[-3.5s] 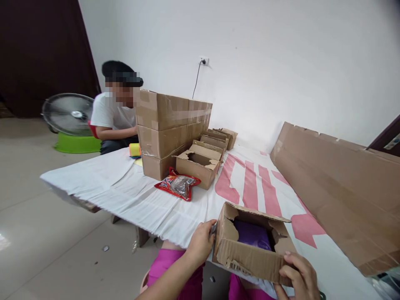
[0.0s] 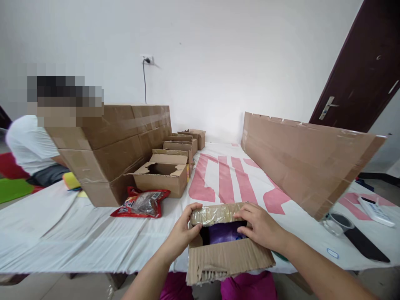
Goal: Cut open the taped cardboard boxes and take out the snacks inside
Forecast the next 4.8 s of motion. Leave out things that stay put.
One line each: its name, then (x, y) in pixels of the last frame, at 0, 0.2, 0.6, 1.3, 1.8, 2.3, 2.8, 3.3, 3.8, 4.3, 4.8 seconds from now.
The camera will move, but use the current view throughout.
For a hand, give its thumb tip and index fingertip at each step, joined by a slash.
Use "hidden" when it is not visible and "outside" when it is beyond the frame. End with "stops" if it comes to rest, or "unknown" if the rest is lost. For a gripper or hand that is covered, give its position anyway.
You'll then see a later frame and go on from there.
right hand: (240, 228)/(234, 219) (241, 229)/(233, 220) (242, 229)/(235, 222) (252, 209)/(247, 209) (217, 204)/(214, 204) (206, 205)/(205, 207) (207, 205)/(205, 207) (209, 207)/(208, 211) (218, 220)/(220, 219) (206, 205)/(199, 198) (205, 208)/(200, 206)

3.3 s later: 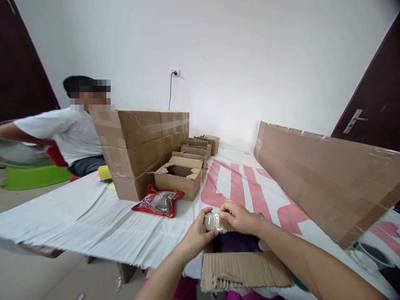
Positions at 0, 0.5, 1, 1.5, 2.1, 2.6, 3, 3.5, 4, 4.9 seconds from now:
open cardboard box with torn flaps: (241, 256) (241, 253) (242, 255) (241, 257) (241, 264) (239, 269) (238, 265) (242, 269) (238, 270) (245, 263)
left hand: (217, 233)/(214, 211) (216, 235)/(213, 210) (215, 233)/(210, 207) (213, 236)/(211, 206) (216, 238)/(216, 210) (219, 245)/(221, 214) (215, 243)/(218, 215) (217, 244)/(220, 220) (216, 244)/(220, 221) (212, 236)/(217, 236)
right hand: (222, 214)/(222, 217) (234, 228)/(236, 228) (220, 211)/(214, 203) (219, 214)/(215, 212) (223, 227)/(225, 224) (236, 245)/(240, 245) (241, 247)/(238, 236) (230, 232)/(223, 227) (240, 264)/(241, 272) (244, 245)/(243, 237)

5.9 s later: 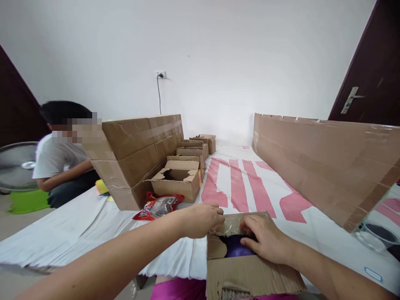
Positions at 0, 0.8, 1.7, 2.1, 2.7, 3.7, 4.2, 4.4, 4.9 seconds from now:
scrap of clear tape: hidden (213, 220) (208, 218) (204, 212) (218, 240) (230, 255) (225, 250) (224, 252) (222, 248)
left hand: (210, 227)/(214, 232) (203, 227)/(211, 236) (203, 223)/(199, 224) (199, 211)/(193, 214) (215, 239)/(209, 231) (225, 256)/(216, 255) (225, 258)/(220, 251) (227, 259)/(216, 247) (224, 252)/(215, 246)
right hand: (244, 241)/(243, 233) (244, 242)/(243, 236) (246, 244)/(243, 238) (247, 243)/(242, 236) (239, 262)/(228, 245) (249, 261)/(244, 237) (232, 278)/(228, 255) (237, 291)/(229, 262) (241, 277)/(229, 256)

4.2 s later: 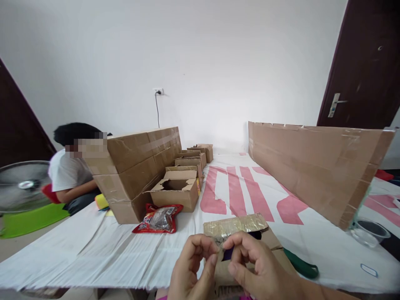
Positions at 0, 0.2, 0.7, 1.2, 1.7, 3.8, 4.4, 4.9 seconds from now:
scrap of clear tape: (219, 248) (218, 250) (216, 246) (214, 244) (210, 245) hidden hidden hidden
left hand: (219, 254)/(215, 250) (220, 255)/(212, 247) (218, 250)/(211, 247) (213, 244)/(204, 245) (211, 240)/(198, 243) (213, 281)/(215, 264) (214, 241)/(212, 229) (212, 234)/(214, 230)
right hand: (226, 272)/(223, 254) (229, 280)/(224, 261) (232, 268)/(224, 255) (234, 269)/(222, 253) (228, 282)/(209, 260) unknown

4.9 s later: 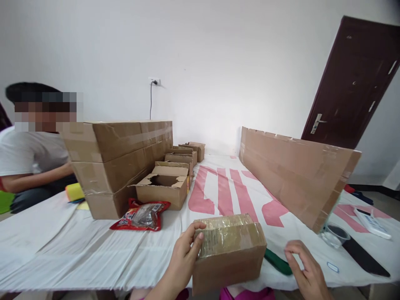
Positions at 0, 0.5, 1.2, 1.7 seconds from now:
open cardboard box with torn flaps: (228, 253) (225, 255) (225, 254) (226, 261)
left hand: (204, 231)/(205, 228) (201, 233)/(202, 234) (202, 234)/(203, 229) (199, 270)/(209, 274)
right hand: (288, 255)/(285, 257) (221, 249)/(220, 223) (229, 222)/(224, 224) (248, 269)/(245, 277)

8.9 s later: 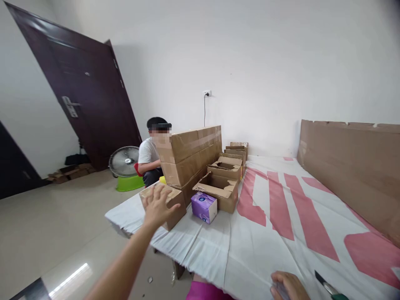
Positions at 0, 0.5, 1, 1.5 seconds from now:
sealed taped cardboard box: (165, 206) (165, 214) (216, 260) (254, 264)
left hand: (175, 205)/(171, 195) (159, 217)/(165, 215) (238, 281)/(248, 275) (228, 247)/(224, 232)

